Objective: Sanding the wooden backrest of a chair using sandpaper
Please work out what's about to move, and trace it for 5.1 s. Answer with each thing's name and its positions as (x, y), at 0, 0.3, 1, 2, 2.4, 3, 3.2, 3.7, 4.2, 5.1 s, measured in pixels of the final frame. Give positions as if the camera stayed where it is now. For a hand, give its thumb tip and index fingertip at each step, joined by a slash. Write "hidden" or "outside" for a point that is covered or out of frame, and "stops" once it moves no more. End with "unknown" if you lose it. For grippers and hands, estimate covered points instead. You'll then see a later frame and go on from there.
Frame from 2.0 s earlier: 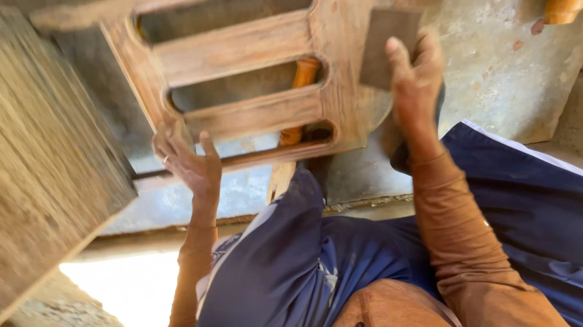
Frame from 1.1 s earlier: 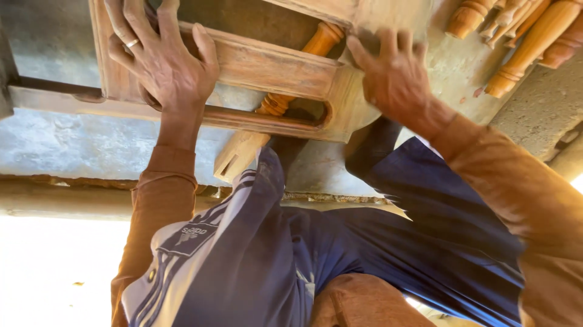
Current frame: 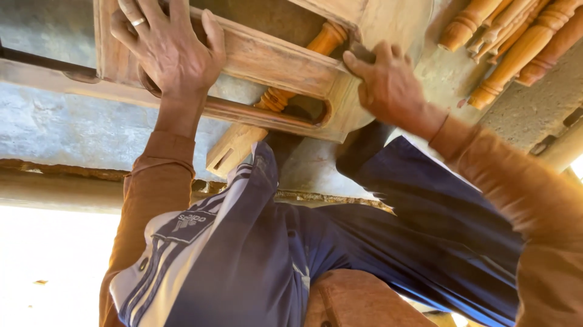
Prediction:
wooden chair with slatted backrest: (241, 55) (246, 50) (250, 54) (144, 7) (96, 75) (137, 84) (130, 82) (133, 83) (130, 86) (42, 65)
folded gray sandpaper: (362, 53) (362, 48) (363, 52) (403, 29) (398, 4) (241, 53) (248, 69) (247, 59) (242, 46) hidden
left hand: (201, 14)/outside (201, 8)/outside (207, 15)/outside (242, 63)/(228, 88) (174, 37)/(172, 76) (92, 73)/(67, 61) (86, 80)/(49, 76) (83, 77)/(54, 75) (80, 79)/(47, 77) (139, 75)/(88, 53)
right hand: (364, 70)/(348, 46) (362, 65)/(347, 44) (364, 61)/(352, 46) (399, 51)/(395, 24) (395, 37)/(377, 1) (267, 50)/(225, 44) (264, 77)/(242, 62) (259, 77)/(236, 54) (257, 37)/(229, 38) outside

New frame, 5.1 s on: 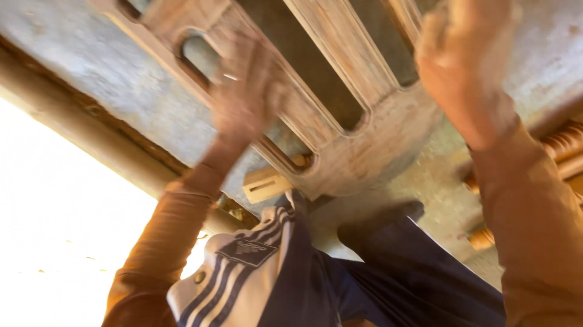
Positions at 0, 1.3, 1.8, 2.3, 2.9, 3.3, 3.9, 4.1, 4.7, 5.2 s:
wooden chair with slatted backrest: (228, 23) outside outside outside outside outside outside outside outside outside
folded gray sandpaper: hidden (421, 66) (428, 68) outside outside outside outside outside (354, 59) (279, 18)
left hand: (287, 83)/(267, 42) outside outside outside outside outside outside outside outside (263, 11)/(262, 13)
right hand: (444, 10)/(444, 11) (409, 84)/(425, 49) (412, 73)/(437, 47) (269, 6)/outside outside outside outside (278, 26)/outside (348, 69)/(349, 51) (257, 65)/outside

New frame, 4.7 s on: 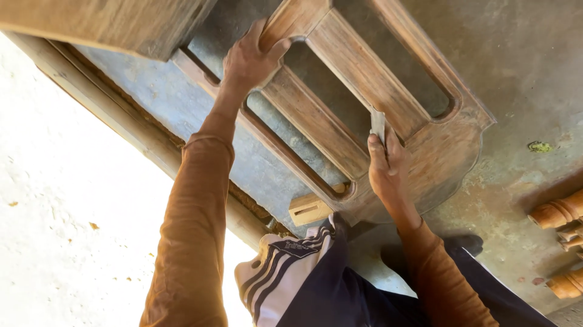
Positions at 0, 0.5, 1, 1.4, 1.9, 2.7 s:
wooden chair with slatted backrest: (287, 25) (286, 37) (309, 27) (306, 32) (303, 40) (316, 55)
folded gray sandpaper: (378, 129) (317, 105) (309, 62) (308, 60) (274, 40) (290, 57)
left hand: (287, 42)/(268, 21) (305, 102)/(305, 101) (314, 46)/(290, 37) (334, 82)/(310, 53) (294, 55)/(257, 26) (287, 78)/(283, 89)
right hand: (372, 138)/(374, 122) (302, 140)/(334, 87) (329, 128)/(341, 106) (337, 123)/(343, 104) (359, 139)/(369, 119) (524, 151)/(522, 170)

